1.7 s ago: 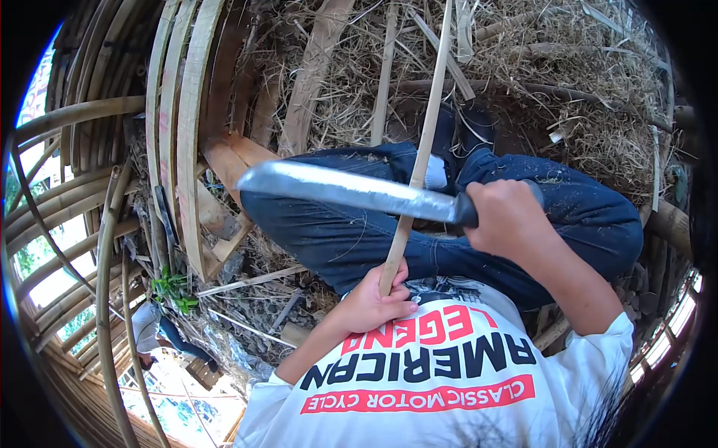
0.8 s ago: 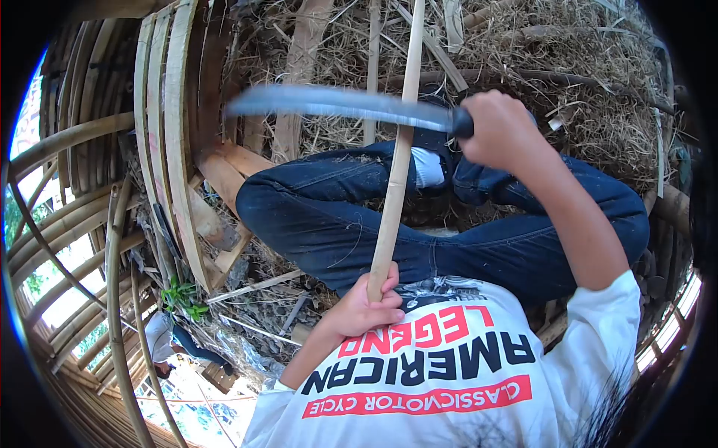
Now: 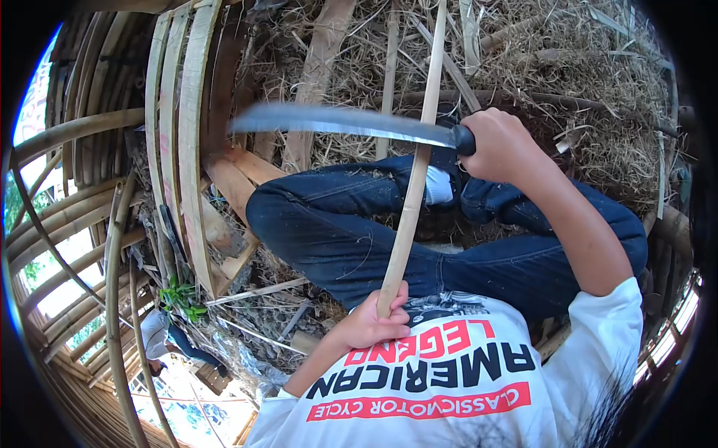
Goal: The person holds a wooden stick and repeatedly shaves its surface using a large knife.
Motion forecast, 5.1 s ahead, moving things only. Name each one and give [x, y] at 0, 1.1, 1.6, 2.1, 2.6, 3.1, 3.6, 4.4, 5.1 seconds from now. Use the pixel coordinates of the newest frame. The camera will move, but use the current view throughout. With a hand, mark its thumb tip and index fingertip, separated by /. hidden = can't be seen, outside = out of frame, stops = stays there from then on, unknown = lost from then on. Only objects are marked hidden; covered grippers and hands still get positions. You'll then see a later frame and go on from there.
large knife with black handle: [372, 124] [432, 23] [368, 201] [368, 224] [376, 230] [374, 234] [377, 260] [378, 176] [372, 159]
long pale bamboo stick: [423, 155] [422, 145] [443, 154] [442, 166] [440, 166] [438, 168] [436, 168] [424, 165] [429, 161]
left hand: [409, 333]/[393, 309] [413, 324]/[397, 305] [423, 313]/[410, 302] [428, 316]/[412, 298] [417, 306]/[405, 292] [413, 307]/[402, 296] [412, 305]/[405, 292] [406, 300]/[397, 293] [403, 303]/[393, 296]
right hand: [470, 151]/[472, 145] [485, 80]/[490, 79] [460, 258]/[467, 249] [465, 266]/[473, 253] [467, 251]/[474, 235] [469, 247]/[475, 230] [468, 257]/[472, 240] [470, 216]/[472, 204] [466, 203]/[470, 195]

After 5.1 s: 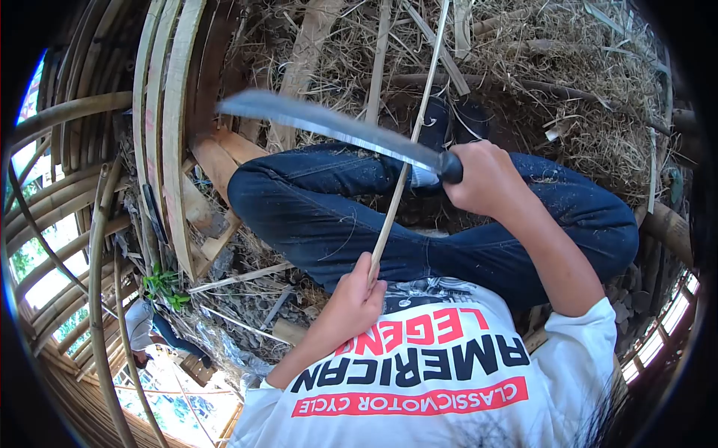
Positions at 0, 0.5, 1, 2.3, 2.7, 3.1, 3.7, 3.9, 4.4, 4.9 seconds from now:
large knife with black handle: [357, 132] [382, 77] [379, 97] [383, 100] [408, 49] [444, 6] [348, 157] [331, 217] [353, 217] [352, 192]
long pale bamboo stick: [415, 137] [412, 137] [417, 135] [415, 128] [417, 118] [424, 113] [417, 114] [417, 116] [416, 128] [413, 122]
left hand: [386, 283]/[376, 275] [383, 278]/[371, 270] [381, 282]/[372, 273] [383, 286]/[375, 274] [381, 287]/[373, 274] [381, 287]/[372, 278] [375, 275]/[362, 275] [375, 278]/[363, 272] [370, 283]/[362, 275] [370, 275]/[363, 268]
right hand: [453, 179]/[457, 172] [464, 134]/[468, 130] [476, 127]/[478, 121] [478, 136]/[476, 125] [485, 105]/[489, 99] [490, 77]/[496, 75] [430, 227]/[439, 217] [426, 263]/[436, 252] [448, 246]/[457, 235] [439, 240]/[449, 228]

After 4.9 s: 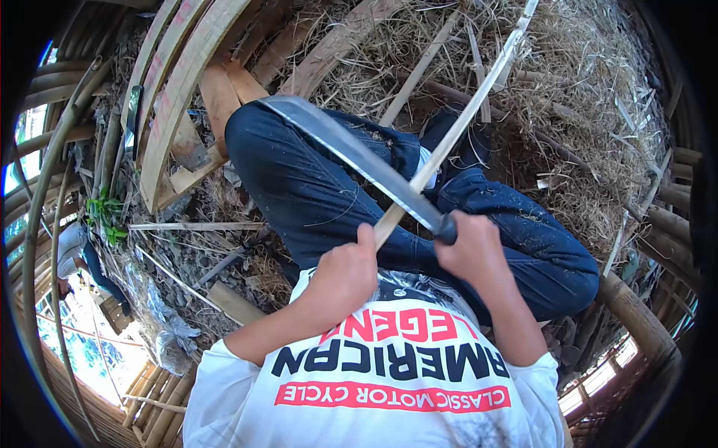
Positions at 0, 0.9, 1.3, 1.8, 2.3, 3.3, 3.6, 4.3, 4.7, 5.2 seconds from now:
large knife with black handle: [370, 167] [388, 145] [390, 162] [403, 124] [435, 81] [445, 69] [447, 71] [431, 109] [467, 64] [446, 87]
long pale bamboo stick: [460, 125] [454, 135] [452, 138] [448, 134] [444, 137] [444, 130] [443, 126] [445, 134] [443, 134] [448, 122]
left hand: [368, 254]/[363, 245] [365, 262]/[361, 249] [364, 263]/[359, 249] [361, 259]/[355, 246] [359, 257]/[353, 244] [357, 254]/[352, 242] [353, 254]/[346, 240] [356, 259]/[352, 243] [357, 257]/[352, 241] [351, 254]/[347, 242]
right hand: [441, 238]/[452, 230] [452, 220]/[459, 212] [463, 209]/[469, 202] [464, 195]/[468, 188] [480, 156]/[482, 155] [482, 142]/[486, 140] [487, 142]/[490, 138] [494, 154]/[498, 148] [503, 130]/[504, 126] [503, 138]/[506, 131]

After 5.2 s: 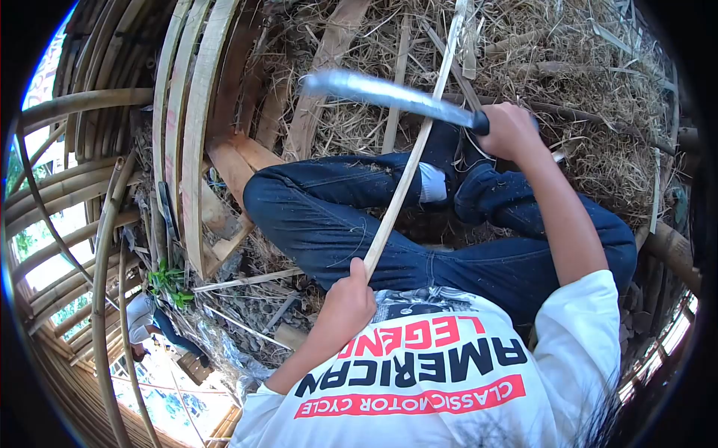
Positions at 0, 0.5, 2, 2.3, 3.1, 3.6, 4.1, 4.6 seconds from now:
large knife with black handle: [413, 101] [447, 57] [376, 200] [375, 202] [386, 162] [423, 94] [445, 89] [442, 84]
long pale bamboo stick: [423, 137] [422, 130] [422, 171] [425, 170] [418, 174] [416, 169] [415, 175] [415, 168]
left hand: [364, 286]/[358, 276] [372, 276]/[362, 274] [395, 290]/[398, 291] [397, 291]/[398, 294] [389, 282]/[389, 287] stops
right hand: [487, 128]/[490, 119] [478, 134]/[483, 136] [470, 225]/[475, 218] [463, 227]/[468, 220] [470, 182]/[472, 176] [472, 148]/[476, 146] [479, 134]/[480, 129] [483, 131]/[482, 124]

